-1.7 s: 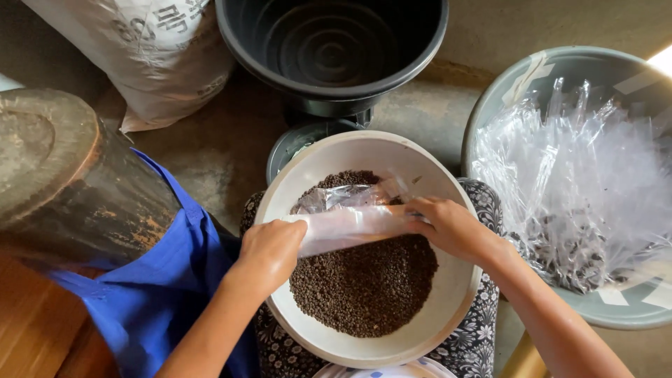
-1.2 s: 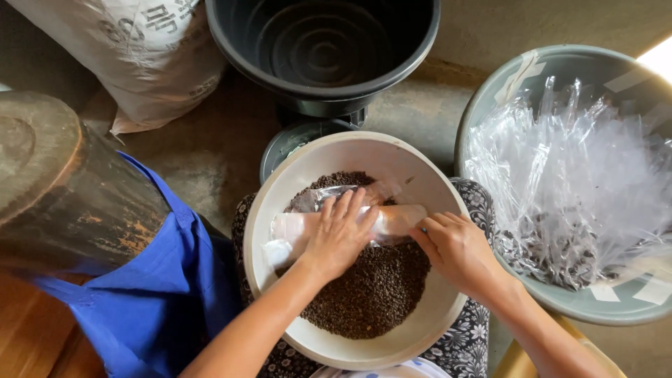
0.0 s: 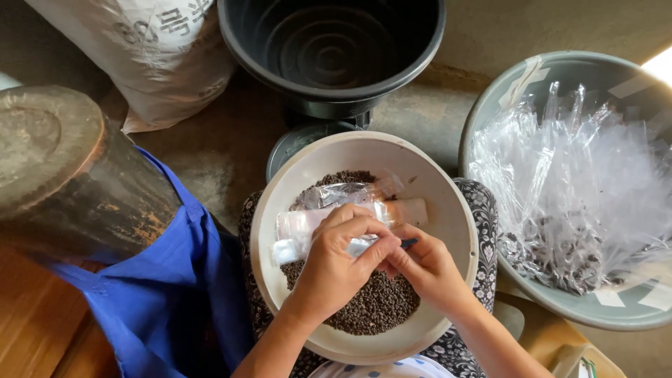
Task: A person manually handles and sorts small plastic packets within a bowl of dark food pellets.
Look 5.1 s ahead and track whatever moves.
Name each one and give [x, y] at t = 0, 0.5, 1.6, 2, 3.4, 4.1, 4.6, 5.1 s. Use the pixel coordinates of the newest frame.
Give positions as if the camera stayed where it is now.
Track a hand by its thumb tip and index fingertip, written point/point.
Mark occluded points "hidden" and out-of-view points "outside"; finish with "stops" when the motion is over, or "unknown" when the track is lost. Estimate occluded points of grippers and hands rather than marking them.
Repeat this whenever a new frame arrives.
small blue scoop: [407, 244] hidden [411, 236] [396, 253] [412, 251] [503, 196] [413, 225] [416, 274]
small clear plastic packet: [362, 247] [349, 279] [375, 235] [375, 238] [368, 290] [421, 218] [402, 216] [385, 289]
left hand: [395, 239]/[391, 237] [361, 291]/[317, 280] [404, 245]/[378, 190] [375, 226]/[381, 217] [406, 294]/[388, 273] [388, 246]/[393, 263] [379, 248]/[401, 248] [386, 255]/[385, 253]
right hand: [389, 249]/[380, 243] [359, 264]/[359, 273] [385, 240]/[384, 239] [386, 250]/[372, 221] [412, 238]/[405, 254] [476, 194]/[469, 202] [399, 230]/[411, 244] [399, 283]/[392, 303]

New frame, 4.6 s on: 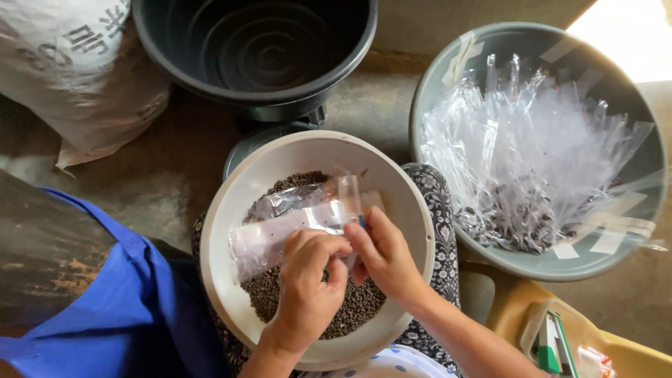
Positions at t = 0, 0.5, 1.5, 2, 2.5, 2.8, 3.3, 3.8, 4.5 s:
small blue scoop: [361, 223] [367, 272] [531, 201] [340, 230] [363, 250] [389, 234] [434, 206] [370, 219] [364, 255]
small clear plastic packet: [348, 215] [339, 293] hidden hidden hidden hidden hidden hidden hidden
small clear plastic packet: hidden hidden hidden [282, 307] [308, 301] [308, 251] [367, 224] [348, 220] [344, 270]
left hand: [329, 252]/[347, 250] [337, 258]/[336, 256] [363, 224]/[376, 214] [306, 341]/[263, 329] [366, 297]/[344, 276] [334, 241]/[304, 229] [340, 247]/[339, 240] [350, 242]/[352, 243] [331, 241]/[335, 249]
right hand: [347, 230]/[362, 242] [350, 285]/[348, 306] [523, 195]/[502, 196] [327, 244]/[337, 255] [360, 240]/[359, 258] [322, 290]/[325, 290] [412, 209]/[408, 217] [350, 224]/[368, 223] [344, 255]/[346, 262]

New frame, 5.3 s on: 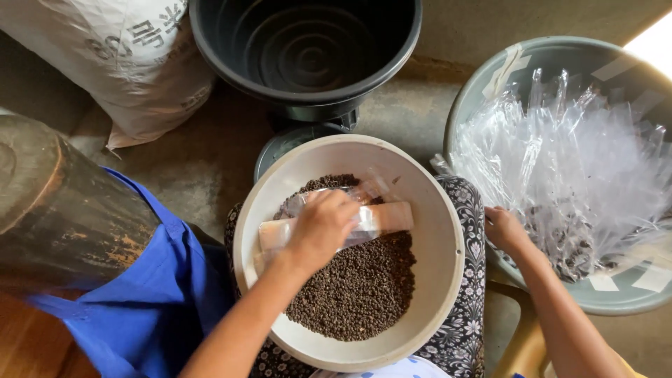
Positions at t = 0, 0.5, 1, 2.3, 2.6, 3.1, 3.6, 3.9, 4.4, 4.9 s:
small blue scoop: [480, 222] [525, 201] hidden [415, 227] [408, 255] [399, 291] [385, 236] [392, 259] [403, 287] [469, 231]
small clear plastic packet: hidden hidden hidden [368, 268] [357, 233] [350, 249] [362, 232] [356, 267] [327, 225] hidden
left hand: [355, 222]/[359, 216] [398, 232]/[403, 227] [359, 318]/[362, 306] [386, 280]/[363, 261] [355, 243]/[320, 238] [328, 216]/[336, 220] [356, 232]/[352, 223] [360, 246]/[358, 245] [258, 166]/[266, 170] [312, 231]/[318, 232]
right hand: [478, 218]/[479, 215] [520, 188]/[500, 190] [366, 251]/[374, 258] [411, 229]/[390, 236] [342, 279]/[342, 270] [378, 286]/[364, 275] [368, 242]/[368, 251] [373, 274]/[375, 290] [381, 284]/[383, 291] [497, 232]/[499, 219]

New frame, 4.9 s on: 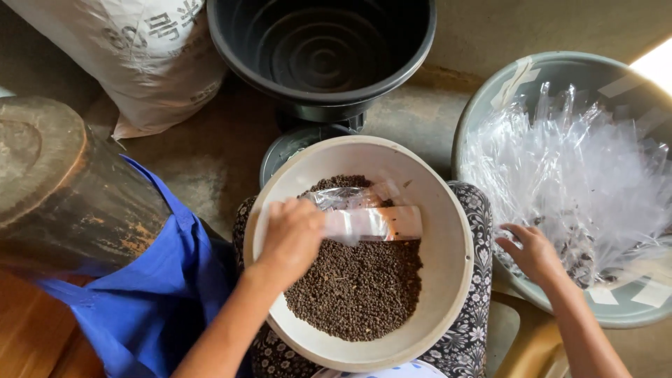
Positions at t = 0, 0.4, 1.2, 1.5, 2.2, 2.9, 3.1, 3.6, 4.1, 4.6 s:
small blue scoop: [472, 237] [501, 214] [363, 230] [369, 244] hidden hidden [405, 229] [418, 260] [394, 275] [546, 230]
small clear plastic packet: hidden hidden [355, 269] [324, 281] [334, 269] [383, 261] [396, 265] [377, 259] [349, 228] [535, 188]
left hand: [317, 229]/[324, 230] [397, 238]/[399, 243] [371, 289]/[337, 278] [350, 285]/[325, 279] [382, 260]/[359, 254] [373, 250]/[383, 242] [380, 256]/[395, 265] [364, 249]/[364, 244] [310, 194]/[321, 208] [413, 234]/[414, 236]
right hand: [499, 240]/[501, 228] [496, 214]/[493, 207] [362, 243]/[362, 248] [365, 234]/[362, 255] [357, 275]/[357, 267] [378, 279]/[387, 251] [385, 229]/[403, 243] [393, 265]/[390, 280] [373, 263]/[378, 281] [541, 221]/[532, 221]

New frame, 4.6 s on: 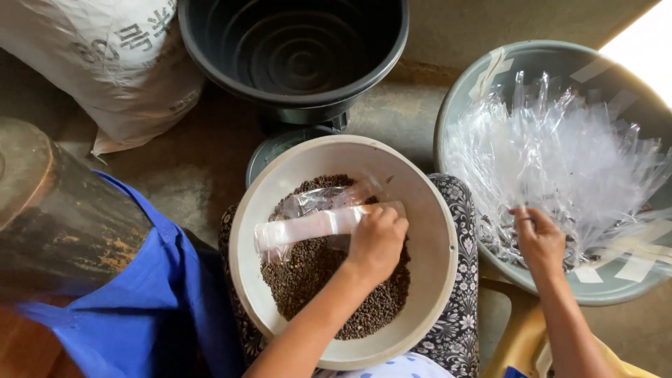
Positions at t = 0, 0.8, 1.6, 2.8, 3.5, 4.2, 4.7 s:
stack of flat plastic sleeves: [330, 224] [332, 222] [332, 222] [332, 222] [332, 222] [325, 249] [327, 220]
small blue scoop: [525, 218] [353, 233] hidden [406, 242] [428, 273] hidden hidden
crinkled clear plastic wrapper: [323, 198] [323, 198] [323, 198] [323, 198] [323, 198] [334, 227] [340, 245]
small clear plastic packet: hidden [304, 258] [338, 240] [376, 252] [353, 220] hidden hidden
left hand: [397, 232]/[398, 234] [316, 289]/[276, 279] [362, 235]/[329, 226] [373, 273]/[368, 255] [304, 173]/[308, 180] [339, 273]/[345, 264] [327, 267]/[319, 235]
right hand: [519, 210]/[511, 211] [349, 243]/[355, 254] [345, 276]/[350, 280] [379, 245]/[376, 242] [405, 268]/[402, 269] [369, 236]/[342, 226] [373, 246]/[375, 221]

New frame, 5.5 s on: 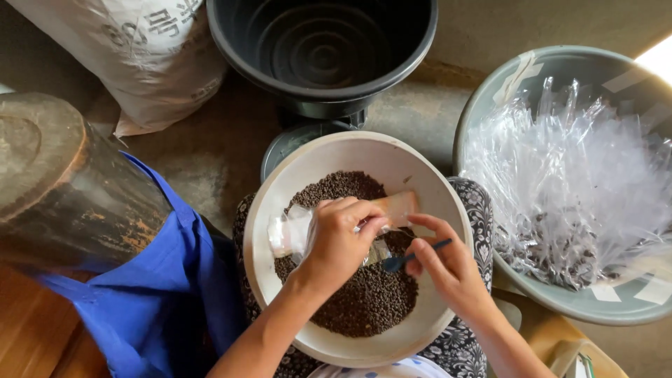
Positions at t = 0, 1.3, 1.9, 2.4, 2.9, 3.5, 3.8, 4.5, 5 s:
small blue scoop: [416, 254] hidden [394, 321] hidden hidden [447, 287] [429, 272] [387, 235] [417, 241]
small clear plastic packet: [368, 227] [365, 240] [354, 261] [366, 251] [386, 272] [380, 223] [545, 200] hidden hidden
small clear plastic packet: hidden hidden hidden hidden hidden hidden hidden [372, 281] [365, 301]
left hand: [386, 221]/[387, 217] [390, 243]/[355, 227] [347, 223]/[354, 204] [370, 248]/[364, 232] [379, 243]/[384, 254] [339, 171]/[344, 184] [400, 253]/[393, 240] [388, 304]/[358, 287] [404, 305]/[386, 292]
right hand: [418, 244]/[409, 219] [359, 283]/[359, 282] [404, 303]/[361, 300] [370, 274]/[370, 277] [389, 251]/[382, 255] [424, 269]/[420, 275] [535, 231]/[535, 223] [372, 251]/[366, 251] [413, 228]/[407, 254]

